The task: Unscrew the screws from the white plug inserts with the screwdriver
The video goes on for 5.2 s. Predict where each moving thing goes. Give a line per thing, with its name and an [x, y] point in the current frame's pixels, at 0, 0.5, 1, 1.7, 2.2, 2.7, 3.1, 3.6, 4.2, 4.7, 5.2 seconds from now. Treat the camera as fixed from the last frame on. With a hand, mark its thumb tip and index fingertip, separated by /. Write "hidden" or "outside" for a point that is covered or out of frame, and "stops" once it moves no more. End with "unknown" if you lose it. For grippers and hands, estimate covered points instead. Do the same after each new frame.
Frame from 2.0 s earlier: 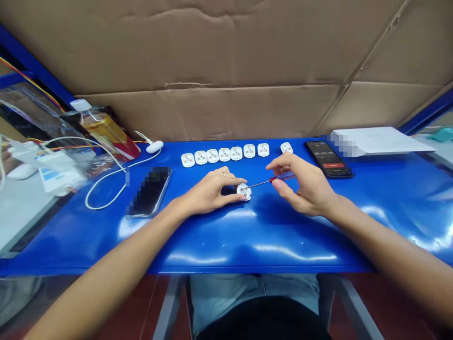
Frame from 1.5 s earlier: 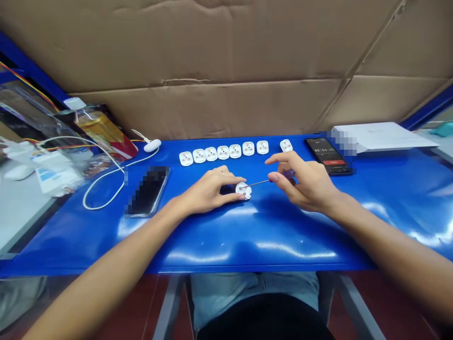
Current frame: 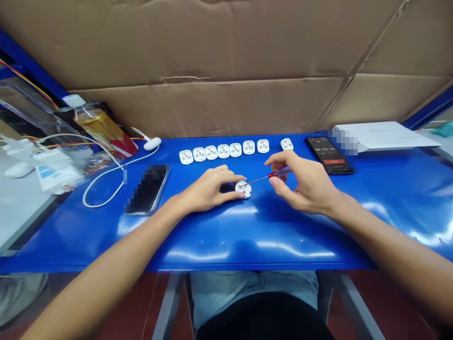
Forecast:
red-handled screwdriver: [270, 176] [269, 178] [270, 177] [271, 170] [273, 180] [268, 184] [268, 185] [266, 186] [268, 185] [269, 183] [270, 179]
left hand: [246, 197]/[248, 183] [246, 196]/[249, 182] [246, 197]/[248, 181] [233, 173]/[236, 172] [239, 179]/[241, 168] [244, 199]/[246, 181] [245, 198]/[246, 181] [244, 198]/[244, 183] [245, 198]/[243, 182] stops
right hand: [271, 179]/[267, 170] [271, 176]/[269, 174] [270, 177]/[270, 174] [274, 171]/[272, 170] [274, 177]/[272, 176] [269, 183]/[265, 179] [270, 183]/[267, 180] [265, 184]/[263, 181] stops

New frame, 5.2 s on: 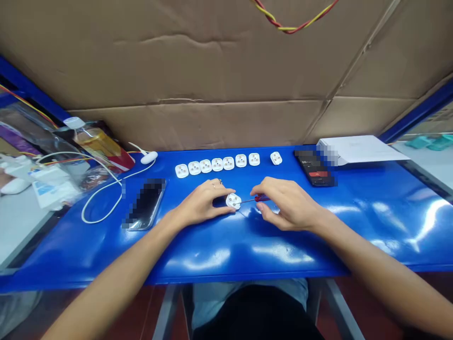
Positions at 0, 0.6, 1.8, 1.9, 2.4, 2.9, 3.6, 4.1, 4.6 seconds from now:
red-handled screwdriver: [258, 198] [256, 201] [256, 204] [258, 201] [257, 203] [257, 202] [257, 202] [258, 199] [255, 189]
left hand: [235, 210]/[237, 193] [236, 212]/[237, 196] [237, 213]/[238, 198] [238, 214]/[239, 198] [237, 212]/[238, 198] [236, 211]/[238, 197] [236, 210]/[239, 195] [235, 211]/[241, 192] [227, 190]/[227, 190]
right hand: [257, 203]/[252, 198] [257, 199]/[252, 197] [256, 199]/[254, 192] [258, 197]/[255, 194] [258, 205]/[252, 202] [257, 209]/[249, 199] [259, 208]/[249, 200] [261, 202]/[255, 199] [260, 194]/[248, 186]

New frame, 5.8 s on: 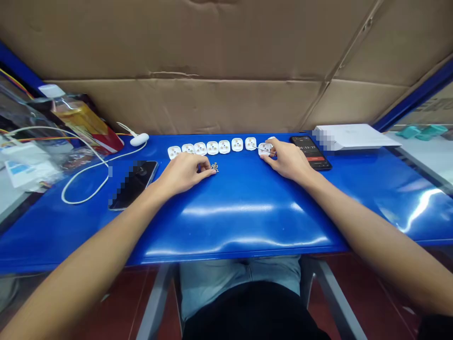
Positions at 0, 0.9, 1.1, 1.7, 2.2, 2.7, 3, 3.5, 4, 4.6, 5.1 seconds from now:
red-handled screwdriver: hidden hidden hidden [273, 165] [241, 169] [255, 164] [259, 170] stops
white plug insert: [273, 141] [274, 143] [273, 143] [257, 167] [231, 187] [232, 186] [232, 185] [229, 184] [227, 182] stops
left hand: [217, 171]/[208, 174] [217, 167]/[209, 172] [216, 166]/[207, 172] [214, 166]/[204, 173] [214, 163]/[210, 167] [235, 195]/[235, 179] [234, 192]/[235, 180] stops
right hand: [263, 156]/[265, 145] [268, 149]/[270, 139] [269, 148]/[275, 132] [258, 173]/[251, 162] [244, 175]/[233, 172] [254, 167]/[251, 165] [255, 166]/[261, 172] [252, 168]/[257, 173] [251, 166]/[258, 171] [252, 170]/[255, 169] [252, 172]/[254, 172]

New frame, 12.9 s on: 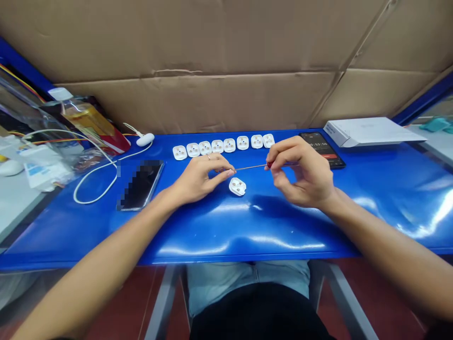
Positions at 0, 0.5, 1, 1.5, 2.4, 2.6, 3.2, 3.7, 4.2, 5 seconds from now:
red-handled screwdriver: [267, 165] [268, 167] [266, 172] stops
left hand: [233, 172]/[236, 175] [219, 160]/[225, 153] [241, 198]/[244, 178] [240, 196]/[241, 182] stops
right hand: [274, 174]/[274, 173] [275, 172]/[273, 172] [271, 178]/[268, 178] [270, 174]/[264, 175] [265, 173]/[260, 171] [259, 172]/[261, 171] [266, 178]/[257, 173] [263, 174]/[261, 166] [266, 172]/[262, 165] [267, 176]/[262, 169]

